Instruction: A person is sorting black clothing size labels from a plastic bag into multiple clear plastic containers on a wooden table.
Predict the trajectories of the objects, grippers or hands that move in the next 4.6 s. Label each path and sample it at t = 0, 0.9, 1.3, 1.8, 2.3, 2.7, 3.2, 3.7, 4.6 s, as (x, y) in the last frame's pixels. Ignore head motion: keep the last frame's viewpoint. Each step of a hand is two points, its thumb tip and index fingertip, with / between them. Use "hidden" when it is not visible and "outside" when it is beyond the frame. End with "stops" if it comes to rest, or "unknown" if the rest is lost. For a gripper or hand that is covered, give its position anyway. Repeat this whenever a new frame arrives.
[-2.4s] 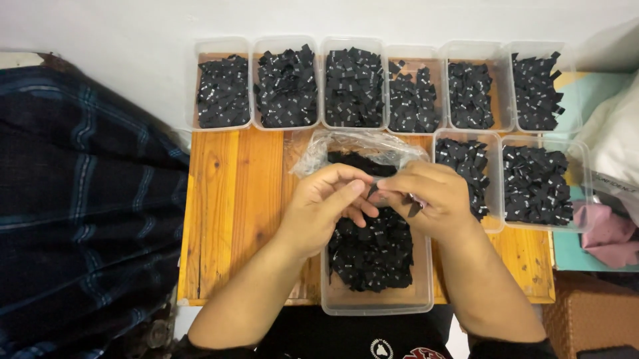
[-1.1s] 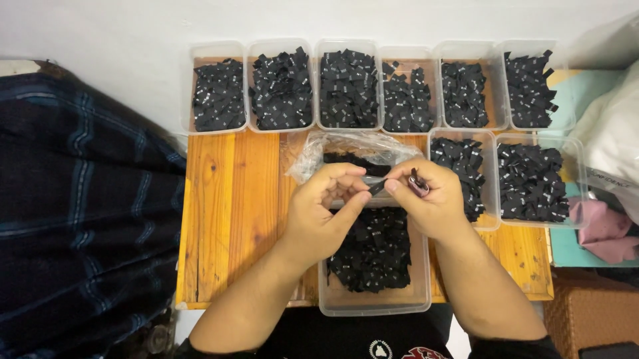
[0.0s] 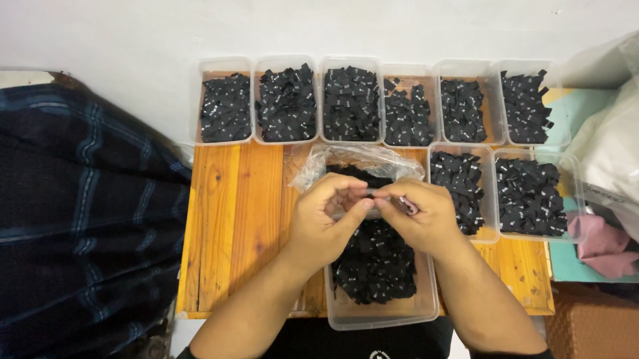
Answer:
pink thread snips: (406, 205) (396, 193) (389, 199) (393, 205) stops
small black size label: (369, 192) (355, 190) stops
left hand: (371, 198)/(367, 186) (357, 191)/(356, 184) (349, 186)/(356, 182) (351, 189)/(355, 185) stops
right hand: (374, 200)/(376, 195) (393, 196)/(378, 190) (384, 203)/(376, 188) (384, 206)/(383, 192) (380, 206)/(380, 195) stops

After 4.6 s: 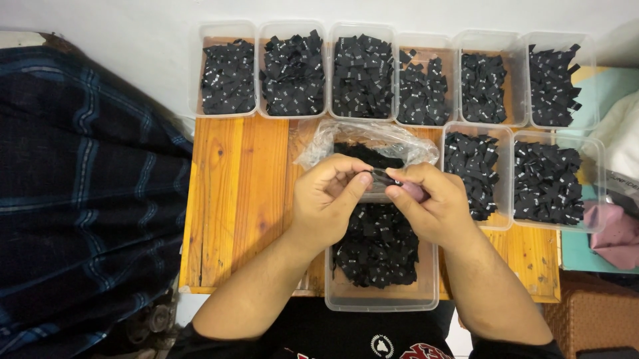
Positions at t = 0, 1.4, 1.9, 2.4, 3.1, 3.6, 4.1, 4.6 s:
pink thread snips: (407, 187) (409, 186) (415, 180) (405, 178) (398, 181) (397, 181) (380, 178) (372, 177)
small black size label: (369, 173) (369, 172) (365, 167) (367, 172) (354, 168) (357, 168) (331, 156) (320, 151)
left hand: (367, 172)/(369, 169) (368, 173)/(372, 168) (370, 176)/(371, 163) (372, 177)/(368, 170) (358, 170)/(351, 172) (359, 170)/(354, 172) (336, 156)/(329, 161) (326, 148)/(318, 154)
right hand: (391, 183)/(393, 176) (396, 186)/(395, 171) (401, 183)/(398, 170) (383, 184)/(399, 158) (380, 185)/(390, 165) (384, 186)/(390, 162) (384, 203)/(389, 159) (395, 200)/(395, 184)

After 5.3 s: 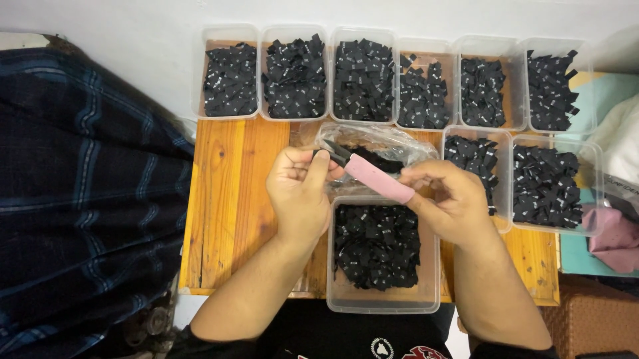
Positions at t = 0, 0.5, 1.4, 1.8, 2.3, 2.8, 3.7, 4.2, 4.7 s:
pink thread snips: (371, 175) (371, 175) (382, 186) (386, 187) (410, 178) (410, 183) (403, 177) stops
small black size label: (319, 153) (319, 155) (341, 170) (345, 173) (355, 168) (371, 170) (364, 169) (358, 165) (367, 167)
left hand: (324, 150)/(319, 156) (323, 152)/(317, 159) (344, 170)/(338, 174) (347, 173)/(342, 177) (358, 171)/(355, 165) (368, 176)/(370, 166) (364, 172)/(364, 162) (355, 169)/(362, 163) (364, 168)/(371, 161)
right hand: (397, 190)/(404, 176) (398, 191)/(399, 178) (385, 200)/(378, 198) (387, 193)/(388, 199) (396, 184)/(397, 163) (395, 191)/(391, 170) (408, 180)/(389, 181) (396, 186)/(384, 179) (404, 180)/(390, 184)

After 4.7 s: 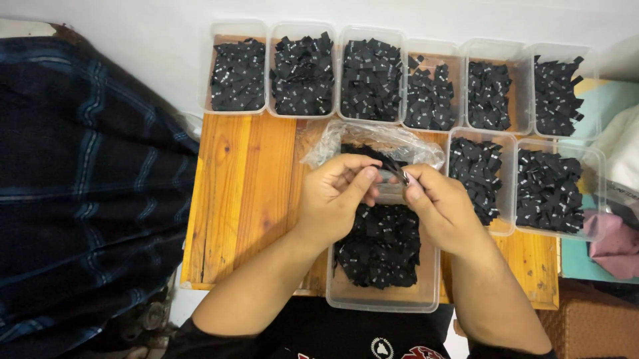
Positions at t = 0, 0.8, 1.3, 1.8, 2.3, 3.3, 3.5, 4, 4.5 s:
left hand: (373, 167)/(379, 161) (372, 168)/(377, 166) (378, 173)/(382, 169) (380, 178)/(382, 172) stops
right hand: (411, 181)/(397, 185) (404, 185)/(396, 187) (403, 190)/(397, 189) stops

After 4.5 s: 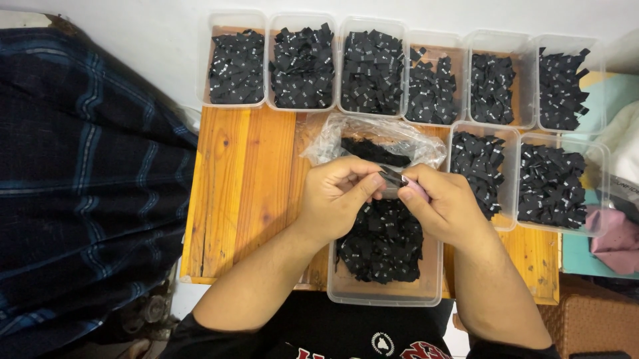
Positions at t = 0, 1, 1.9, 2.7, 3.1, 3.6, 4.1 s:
left hand: (380, 174)/(385, 169) (379, 174)/(382, 171) (380, 173)/(385, 169) (381, 172)/(384, 167) (370, 161)/(376, 161) (372, 165)/(377, 162) (374, 166)/(378, 162)

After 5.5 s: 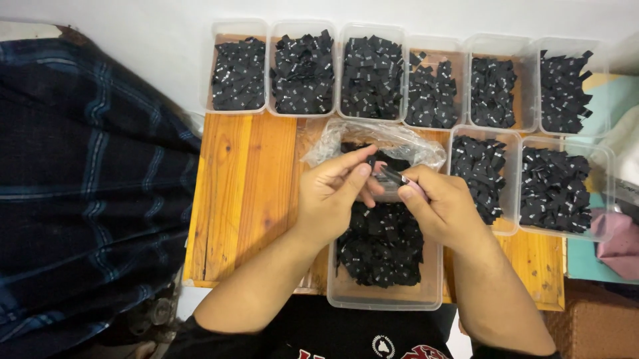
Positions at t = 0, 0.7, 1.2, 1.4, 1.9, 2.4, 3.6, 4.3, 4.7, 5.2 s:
pink thread snips: (410, 185) (411, 181) (413, 181) (412, 182) (410, 184) (409, 185) (411, 185) (409, 186) (412, 184) (418, 175)
left hand: (365, 165)/(374, 146) (365, 169)/(372, 144) (371, 164)/(379, 154) (370, 162)/(380, 156) (374, 167)/(378, 162) (374, 169)/(378, 169) (374, 170)/(377, 170) (374, 171)/(377, 173) (377, 171)/(381, 169) (365, 166)/(377, 154)
right hand: (405, 185)/(401, 189) (407, 182)/(401, 180) (405, 182)/(401, 179) (404, 183)/(400, 178) (404, 185)/(397, 183) (402, 188)/(397, 185) (406, 185)/(399, 185) (402, 186)/(397, 186) (405, 181)/(400, 183) (413, 175)/(406, 179)

